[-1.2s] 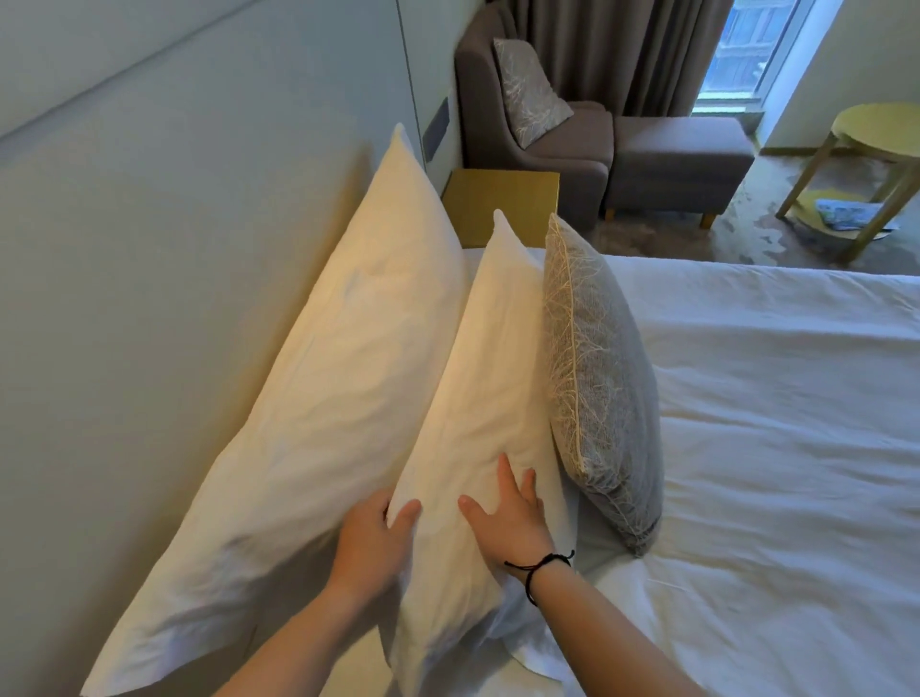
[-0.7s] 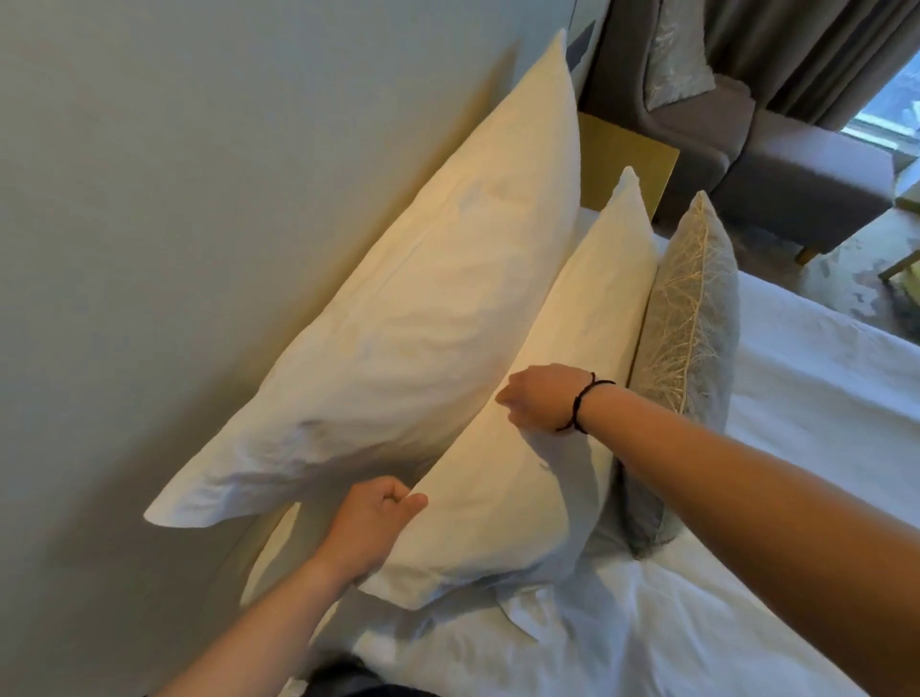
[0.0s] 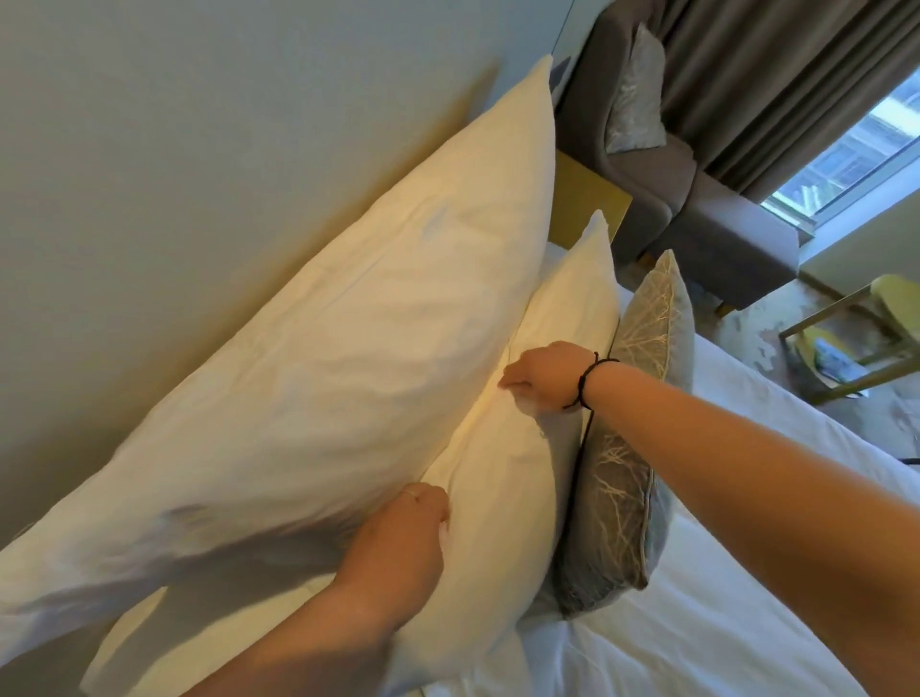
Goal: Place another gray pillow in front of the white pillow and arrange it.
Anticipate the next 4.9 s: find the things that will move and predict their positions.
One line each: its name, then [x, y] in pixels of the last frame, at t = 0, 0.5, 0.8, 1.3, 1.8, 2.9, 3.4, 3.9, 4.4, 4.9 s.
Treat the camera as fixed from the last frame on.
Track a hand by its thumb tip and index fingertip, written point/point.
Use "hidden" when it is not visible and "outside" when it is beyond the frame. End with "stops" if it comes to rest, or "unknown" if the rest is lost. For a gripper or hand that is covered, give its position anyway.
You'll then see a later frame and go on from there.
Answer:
white pillow: [515, 460] [535, 416] [538, 402] [532, 402] [516, 397] [532, 422] [545, 422] stops
gray branch-patterned pillow: [630, 446] [630, 446] [630, 446] [630, 446] [630, 446] [630, 446] [639, 433] [655, 431] [672, 510] [614, 514]
left hand: [431, 513]/[447, 518] [469, 475]/[483, 456] [460, 452]/[471, 448] [452, 456]/[442, 471] [425, 480]/[435, 460] [464, 479]/[457, 441] [553, 399]/[510, 385] [731, 478]/[651, 429] [705, 503]/[694, 508] [641, 481]/[612, 486]
right hand: [515, 385]/[500, 383] [559, 313]/[556, 306] [580, 286]/[570, 284] [608, 228]/[612, 236] [540, 270]/[545, 262] [544, 331]/[546, 316] [629, 410]/[687, 394] [678, 441]/[663, 436] [751, 524]/[737, 503] [649, 537]/[659, 531]

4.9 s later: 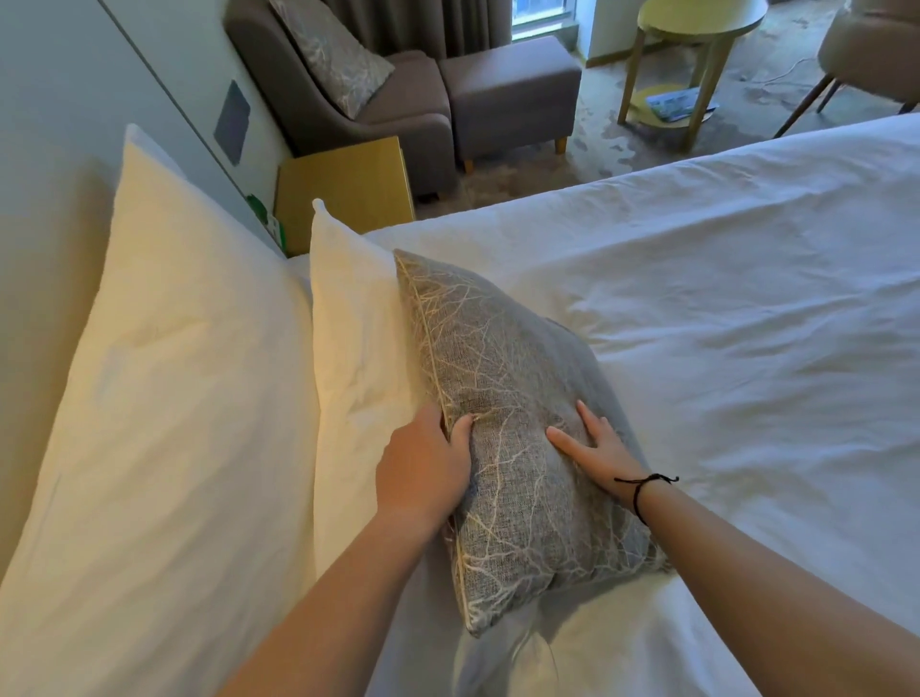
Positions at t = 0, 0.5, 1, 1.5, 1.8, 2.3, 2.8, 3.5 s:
white pillow: [374, 424] [374, 424] [374, 424] [374, 424] [374, 424] [338, 481] [342, 508] [339, 547]
gray branch-patterned pillow: [517, 431] [418, 423] [449, 421] [434, 416] [396, 414] [435, 410] [434, 430] [410, 518]
left hand: [470, 410]/[447, 439] [345, 396]/[314, 442] [445, 505]/[380, 506] [387, 530]/[347, 584] [332, 537]/[293, 594] outside/[285, 675] outside outside
right hand: [547, 430]/[575, 403] [451, 407]/[479, 388] [482, 416]/[514, 399] [465, 405]/[492, 390] [427, 397]/[453, 388] [467, 415]/[478, 404] [347, 542]/[437, 436] [361, 609]/[425, 518]

